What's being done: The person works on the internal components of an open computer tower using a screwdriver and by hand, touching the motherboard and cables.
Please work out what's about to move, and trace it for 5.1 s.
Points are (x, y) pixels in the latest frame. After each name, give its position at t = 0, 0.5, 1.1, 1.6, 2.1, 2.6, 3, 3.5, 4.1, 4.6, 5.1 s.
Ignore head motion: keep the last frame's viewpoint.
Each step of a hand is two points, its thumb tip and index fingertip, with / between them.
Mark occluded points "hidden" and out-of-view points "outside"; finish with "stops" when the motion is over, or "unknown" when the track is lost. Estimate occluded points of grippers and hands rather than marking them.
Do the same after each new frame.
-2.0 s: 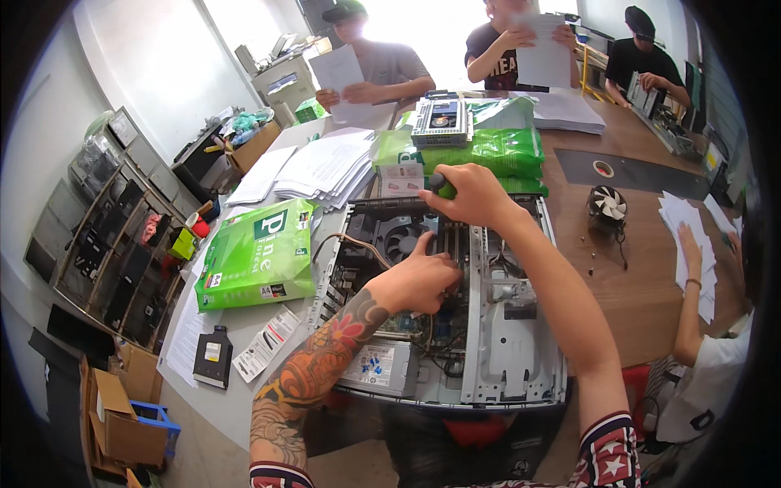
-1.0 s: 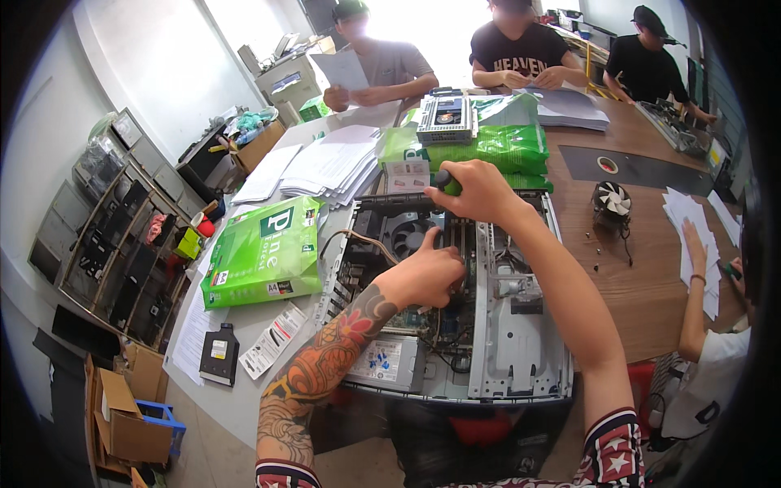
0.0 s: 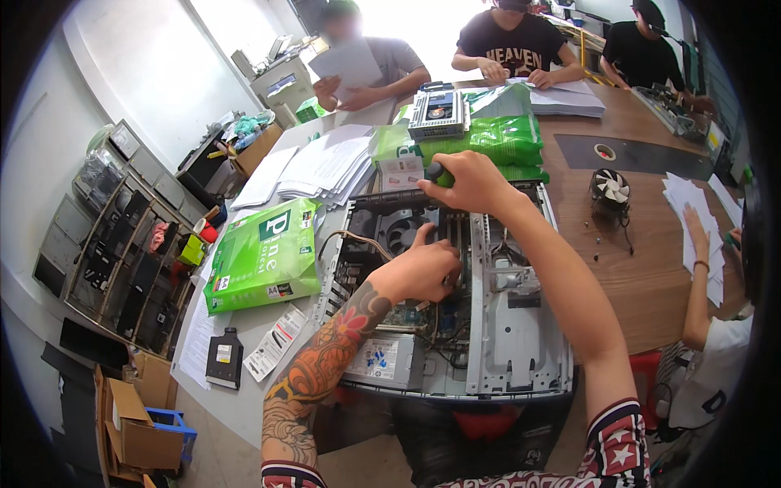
green and black screwdriver: (441, 177) (443, 175) (443, 174) (444, 173) (446, 177) (465, 166) (466, 172) (461, 172) (453, 176) (446, 177) (466, 170)
left hand: (445, 290)/(444, 284) (443, 287)/(443, 283) (445, 287)/(444, 286) (439, 286)/(453, 276) (443, 288)/(457, 276) (451, 289)/(458, 284) (457, 291)/(466, 281) (463, 291)/(461, 281) stops
right hand: (422, 186)/(440, 176) (423, 183)/(443, 174) (423, 183)/(443, 174) (423, 183)/(441, 171) (426, 185)/(446, 175) (440, 173)/(464, 169) (440, 179)/(464, 174) (436, 180)/(461, 170) (431, 185)/(452, 171) (424, 186)/(446, 173) (441, 173)/(465, 164)

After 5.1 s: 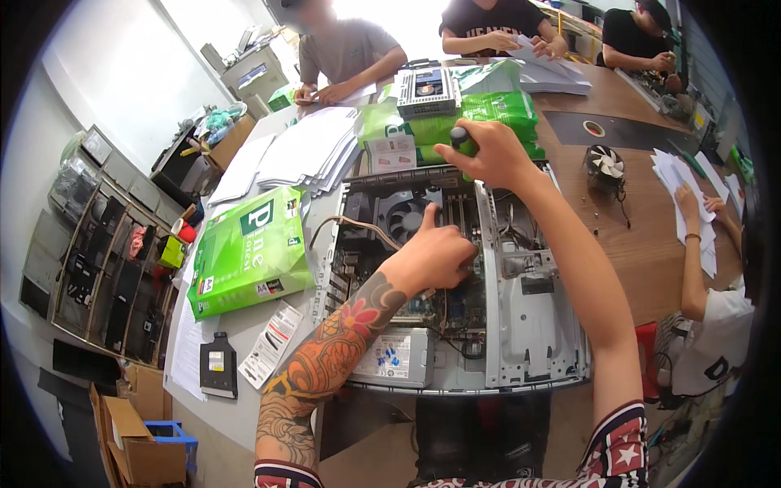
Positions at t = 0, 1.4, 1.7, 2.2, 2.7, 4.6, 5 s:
left hand: (460, 271)/(457, 261) (460, 269)/(451, 261) (462, 268)/(450, 261) (460, 268)/(450, 260) (459, 270)/(454, 260) (443, 274)/(457, 260) (442, 271)/(455, 264)
right hand: (438, 148)/(461, 138) (430, 149)/(447, 137) (431, 148)/(445, 132) (429, 148)/(443, 133) (428, 147)/(446, 136) (431, 148)/(446, 132) (430, 149)/(444, 130)

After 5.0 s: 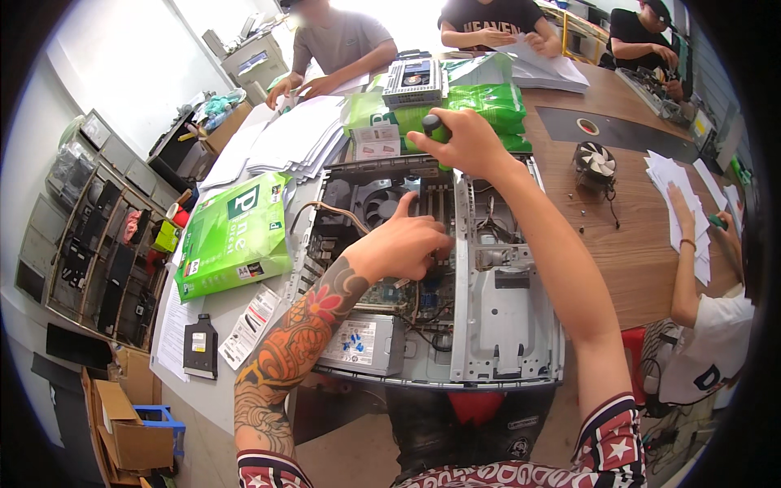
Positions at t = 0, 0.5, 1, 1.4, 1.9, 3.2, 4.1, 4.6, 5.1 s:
left hand: (420, 263)/(435, 257) (416, 262)/(430, 254) (414, 264)/(420, 265) (426, 268)/(432, 253) (433, 263)/(429, 252) (436, 262)/(428, 254) (437, 263)/(439, 255) (436, 263)/(437, 258) (424, 266)/(437, 251)
right hand: (412, 140)/(429, 122) (412, 138)/(434, 131) stops

